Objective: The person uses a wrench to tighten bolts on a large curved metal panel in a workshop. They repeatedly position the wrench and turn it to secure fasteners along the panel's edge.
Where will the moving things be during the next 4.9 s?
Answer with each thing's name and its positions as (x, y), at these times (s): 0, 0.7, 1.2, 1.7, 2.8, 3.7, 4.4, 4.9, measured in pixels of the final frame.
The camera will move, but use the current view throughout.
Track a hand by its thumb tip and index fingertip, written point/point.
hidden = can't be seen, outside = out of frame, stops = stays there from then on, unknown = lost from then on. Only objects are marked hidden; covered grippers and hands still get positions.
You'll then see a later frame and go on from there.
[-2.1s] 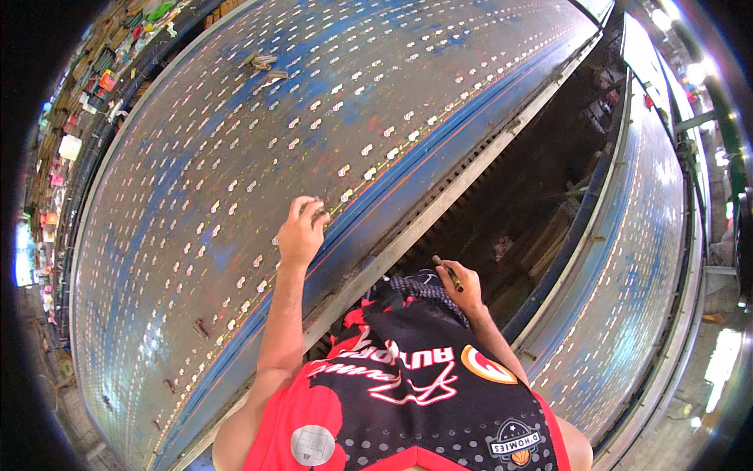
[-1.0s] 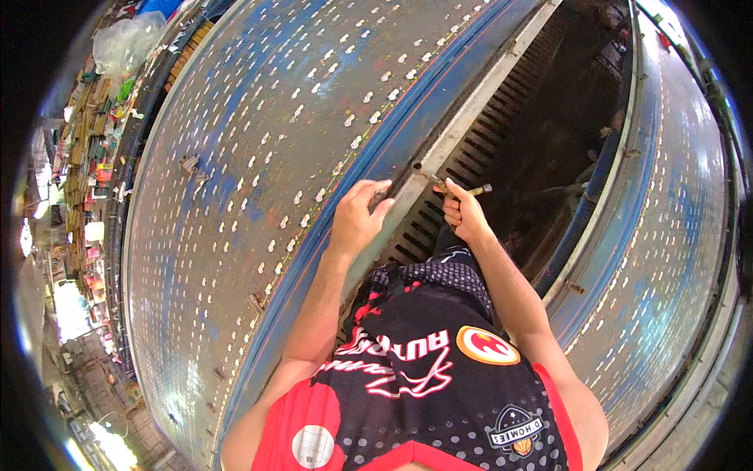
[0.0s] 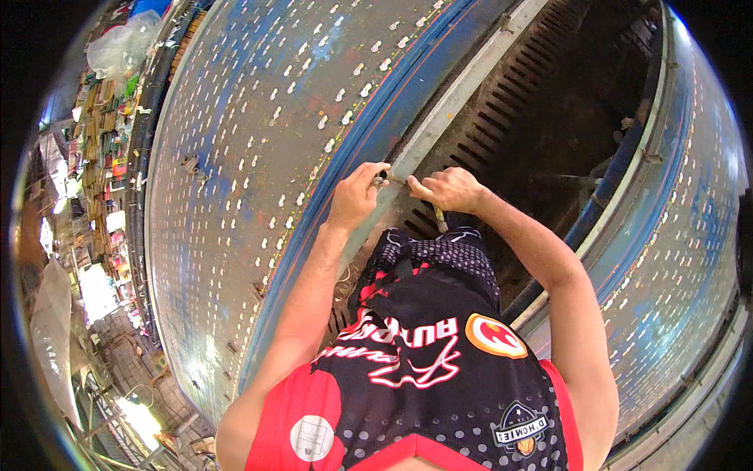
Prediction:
three-way socket wrench: (438, 210) (479, 206) (528, 140) (547, 77) (535, 58) (557, 67) (593, 43) (600, 13)
metal tube stopper with bolt: (379, 180) (309, 149) (300, 152) (408, 78) (488, 36) (410, 26) (496, 9) outside
left hand: (371, 182)/(387, 163) (317, 153)/(309, 140) (304, 153)/(305, 146) (390, 53)/(410, 44) (482, 38)/(499, 27) (420, 28)/(415, 18) outside outside
right hand: (422, 198)/(412, 181) (468, 201)/(477, 191) (519, 118)/(509, 129) (542, 57)/(528, 62) (514, 49)/(510, 49) (542, 60)/(544, 57) (587, 29)/(580, 30) outside/(587, 2)

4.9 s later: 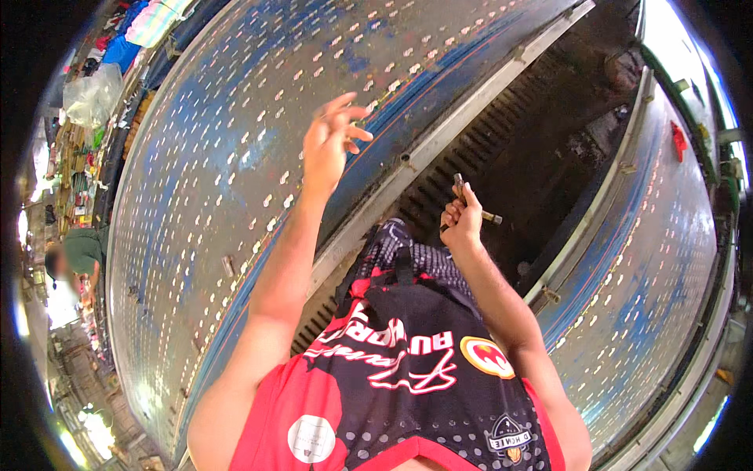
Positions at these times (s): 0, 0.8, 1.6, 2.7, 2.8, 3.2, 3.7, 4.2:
three-way socket wrench: (468, 207) (440, 188) (441, 192) (460, 199) (462, 199) (442, 200) (473, 198) (492, 200)
metal tube stopper with bolt: (342, 135) (393, 163) (394, 165) (412, 169) (414, 170) (410, 162) (408, 151) (340, 136)
left hand: (347, 109)/(353, 95) (398, 166)/(405, 154) (395, 168)/(405, 154) (402, 172)/(417, 158) (401, 172)/(418, 158) (404, 165)/(414, 154) (400, 150)/(409, 131) (334, 143)/(337, 126)
right hand: (469, 182)/(455, 189) (432, 175)/(421, 185) (425, 182)/(421, 190) (447, 190)/(444, 198) (446, 188)/(443, 196) (437, 184)/(423, 191) (459, 183)/(452, 188) (495, 178)/(482, 182)

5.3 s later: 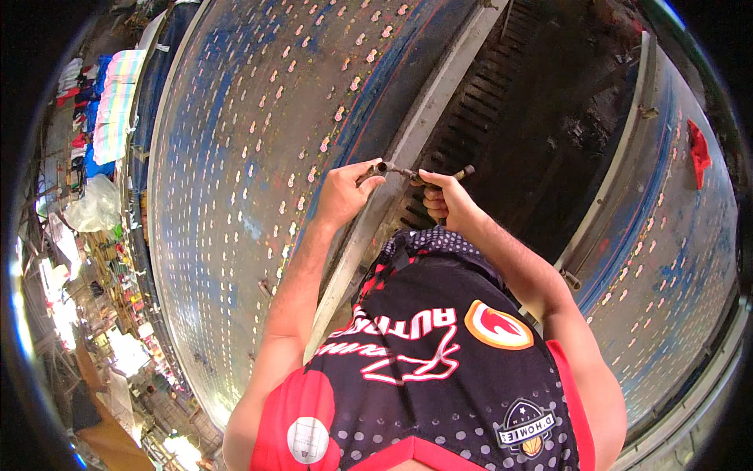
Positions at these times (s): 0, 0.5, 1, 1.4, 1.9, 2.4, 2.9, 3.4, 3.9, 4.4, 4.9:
three-way socket wrench: (441, 181) (438, 188) (439, 185) (445, 205) (438, 204) (479, 171) (515, 117) (526, 42) (530, 37) (522, 39) (521, 38)
metal tube stopper with bolt: (372, 172) (374, 176) (379, 180) (384, 177) (359, 215) (288, 179) (295, 174) (418, 33) (464, 5) (465, 9) (462, 12)
left hand: (383, 179)/(378, 159) (368, 178)/(384, 158) (364, 180)/(386, 160) (376, 176)/(390, 158) (368, 195)/(360, 180) (286, 184)/(284, 170) (292, 170)/(294, 152) (422, 27)/(434, 13) (469, 6)/outside (472, 12)/outside (464, 13)/(478, 3)
right hand: (423, 171)/(416, 183) (424, 173)/(414, 184) (417, 185)/(418, 178) (438, 187)/(414, 173) (408, 203)/(405, 182) (467, 141)/(457, 151) (502, 91)/(492, 99) (514, 26)/(506, 33) (512, 28)/(511, 35) (509, 30)/(502, 37) (507, 29)/(505, 37)

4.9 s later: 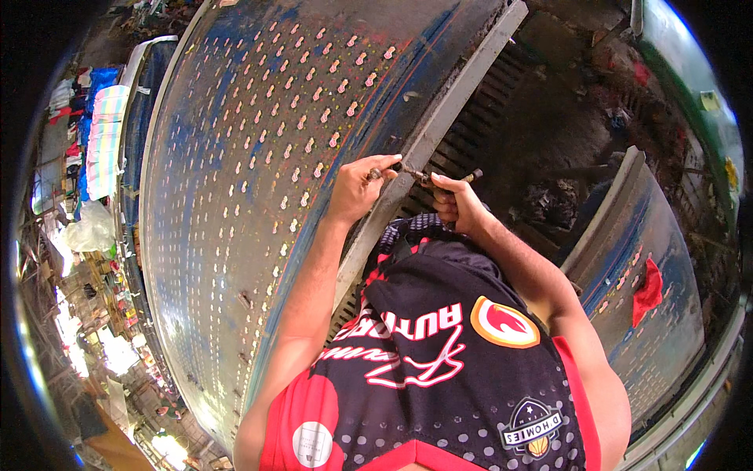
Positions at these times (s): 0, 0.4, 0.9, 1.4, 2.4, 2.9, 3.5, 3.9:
three-way socket wrench: (448, 185) (446, 187) (447, 188) (471, 195) (435, 214) (300, 272) (304, 244) (310, 241)
metal tube stopper with bolt: (375, 174) (377, 178) (391, 180) (393, 174) (296, 234) (285, 304) (289, 293) hidden
left hand: (379, 173)/(397, 156) (377, 173)/(399, 156) (383, 175)/(400, 157) (381, 171)/(398, 153) (299, 229)/(302, 225) (281, 295)/(294, 297) (286, 288)/(295, 275) (285, 273)/(296, 257)
right hand: (435, 173)/(430, 184) (431, 174)/(427, 184) (430, 187)/(428, 176) (454, 189)/(449, 173) (411, 214)/(415, 205) (295, 284)/(292, 277) (302, 263)/(302, 257) (297, 258)/(301, 256)

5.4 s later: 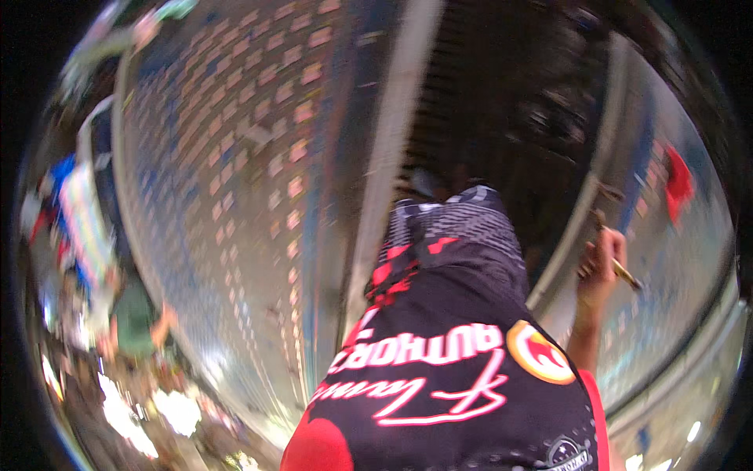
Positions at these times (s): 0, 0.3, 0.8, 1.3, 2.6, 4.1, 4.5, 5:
three-way socket wrench: (612, 258) (618, 214) (600, 188) (544, 198) hidden hidden hidden hidden
metal tube stopper with bolt: hidden (393, 403) (405, 370) (380, 297) (621, 79) (584, 193) (561, 202) (593, 153)
left hand: (356, 370)/(350, 376) (400, 411)/(402, 403) (412, 373)/(411, 368) (413, 299)/(404, 276) (628, 89)/(623, 84) (593, 184)/(586, 183) (572, 184)/(575, 189) (594, 159)/(596, 155)
right hand: (606, 234)/(603, 235) (603, 192)/(596, 195) (566, 172)/(564, 175) (552, 181)/(524, 185) (514, 293)/(507, 300) (541, 256)/(517, 249) (572, 223)/(553, 227) (528, 207)/(511, 195)

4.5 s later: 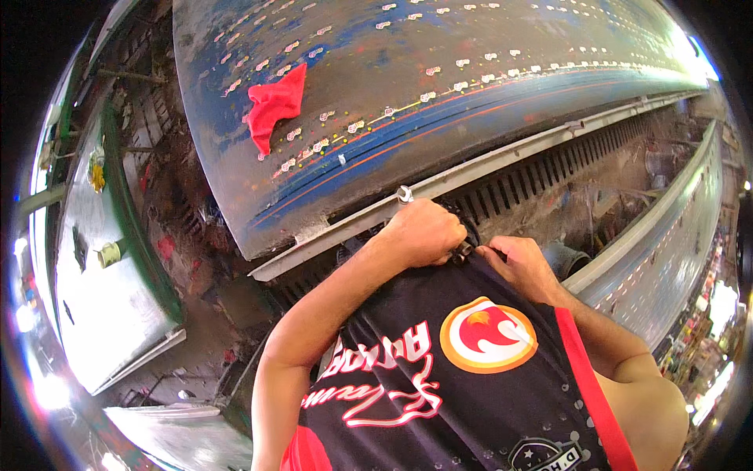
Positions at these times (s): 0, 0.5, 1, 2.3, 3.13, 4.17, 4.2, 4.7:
three-way socket wrench: hidden hidden hidden (500, 152) (377, 158) (439, 182) (437, 184) (465, 220)
metal tube stopper with bolt: (462, 250) (418, 273) (360, 257) (530, 215) (381, 198) hidden hidden (391, 210)
left hand: (443, 249)/(441, 239) (421, 269)/(414, 266) (380, 246)/(376, 243) (526, 191)/(520, 172) (392, 175)/(388, 168) (416, 162)/(423, 155) (419, 166)/(423, 159) (395, 216)/(402, 192)
right hand: (480, 253)/(489, 256) (489, 280)/(488, 290) (515, 307)/(512, 302) (532, 235)/(535, 226) (426, 189)/(420, 180) (427, 208)/(422, 172) (426, 210)/(423, 170) (464, 210)/(454, 209)

